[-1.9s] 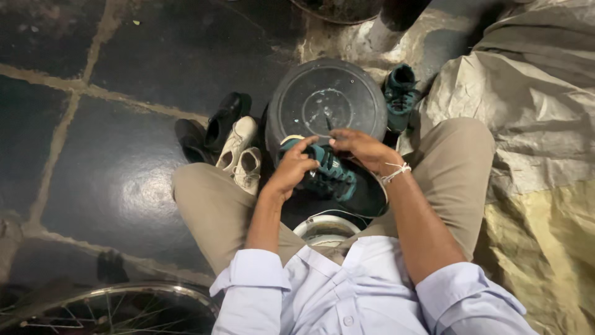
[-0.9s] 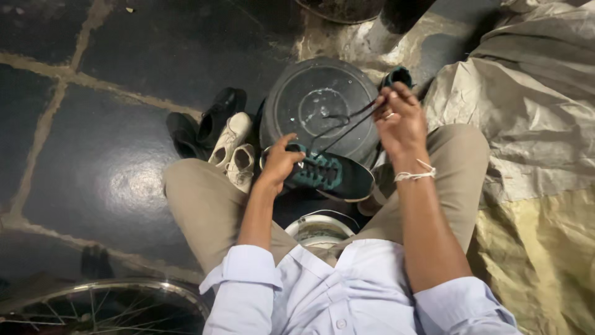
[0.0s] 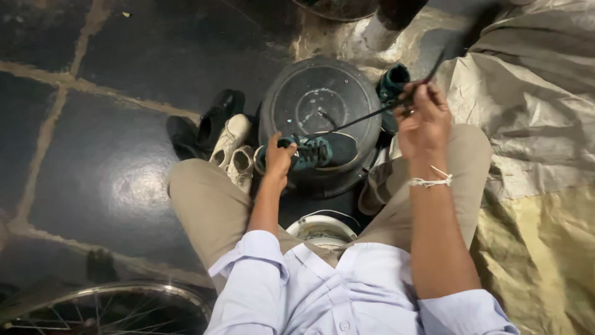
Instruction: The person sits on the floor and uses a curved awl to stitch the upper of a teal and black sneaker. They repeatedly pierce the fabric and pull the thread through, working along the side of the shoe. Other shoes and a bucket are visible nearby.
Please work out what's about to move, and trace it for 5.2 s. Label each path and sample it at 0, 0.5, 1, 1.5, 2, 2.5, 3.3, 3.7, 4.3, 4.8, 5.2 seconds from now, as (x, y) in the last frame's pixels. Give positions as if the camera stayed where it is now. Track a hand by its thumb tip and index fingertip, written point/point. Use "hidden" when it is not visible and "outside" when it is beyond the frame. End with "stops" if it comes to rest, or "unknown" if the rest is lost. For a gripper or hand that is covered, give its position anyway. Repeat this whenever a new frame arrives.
black shoelace: (372, 114) (365, 123) (314, 134) (315, 131) (324, 129) (318, 126) (309, 140) stops
left hand: (295, 145)/(280, 133) (305, 155)/(281, 126) (299, 138)/(303, 129) (310, 142)/(314, 133) (304, 164)/(298, 150) (298, 158)/(298, 149) (289, 152)/(298, 146) (289, 152)/(299, 147) (291, 153)/(299, 148) (296, 154)/(302, 148) (293, 153)/(299, 144)
right hand: (423, 86)/(423, 85) (386, 100)/(389, 95) (322, 143)/(318, 132) (313, 142)/(308, 129) (344, 119)/(344, 118) (332, 129)/(331, 123) (314, 146)/(308, 141) (312, 147)/(306, 141) (312, 146)/(308, 143) (311, 150)/(307, 151) (315, 147)/(303, 130)

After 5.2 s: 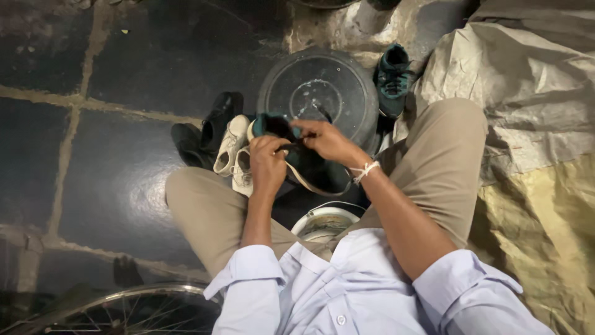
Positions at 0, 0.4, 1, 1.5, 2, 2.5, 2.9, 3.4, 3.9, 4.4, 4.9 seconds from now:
teal and black sneaker: (300, 155) (301, 153) (306, 144) (308, 139) (275, 116) (300, 126) (288, 128) (305, 125) (305, 125) (309, 142) (310, 148)
black shoelace: (300, 140) (299, 139) (298, 138) (298, 142) (281, 141) (300, 138) (293, 165) (301, 137) (301, 146) (316, 140) (315, 150)
left hand: (284, 152)/(288, 143) (287, 153)/(291, 141) (291, 150)/(290, 141) (288, 150)/(285, 141) (274, 143)/(268, 137) (295, 149)/(291, 141) (277, 145)/(272, 140) (295, 146)/(291, 137) (293, 151)/(289, 143) (303, 154)/(301, 145) (295, 143)/(293, 147)
right hand: (306, 144)/(292, 128) (309, 140)/(297, 120) (302, 148)/(304, 142) (300, 160)/(305, 161) (307, 170)/(310, 156) (303, 150)/(305, 153) (319, 209)/(318, 207) (301, 148)/(303, 148) (301, 172)/(304, 171) (344, 135)/(367, 125) (347, 142)/(353, 129)

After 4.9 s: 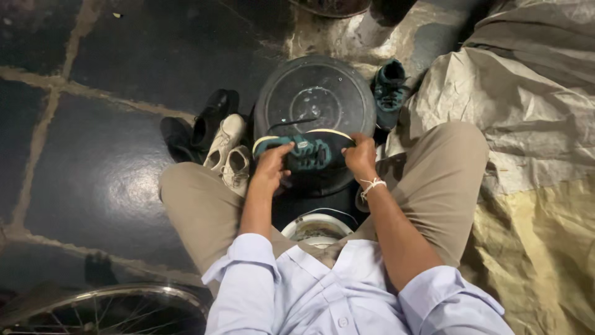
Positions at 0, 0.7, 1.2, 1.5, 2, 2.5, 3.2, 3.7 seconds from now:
teal and black sneaker: (308, 152) (307, 131) (308, 129) (309, 130) (316, 129) (310, 127) (303, 125) (310, 119)
black shoelace: (311, 154) (311, 136) (315, 135) (315, 136) (317, 135) (308, 136) (305, 134) (314, 133)
left hand: (293, 146)/(290, 150) (290, 134)/(293, 133) (297, 135)/(295, 129) (293, 132)/(297, 129) (295, 133)/(300, 128) (297, 130)/(299, 130) (291, 130)/(296, 128) (297, 134)/(298, 127)
right hand: (344, 150)/(351, 138) (355, 118)/(360, 102) (358, 114)/(366, 99) (357, 115)/(364, 101) (356, 115)/(367, 102) (316, 155)/(307, 137) (319, 154)/(310, 139) (316, 155)/(314, 153)

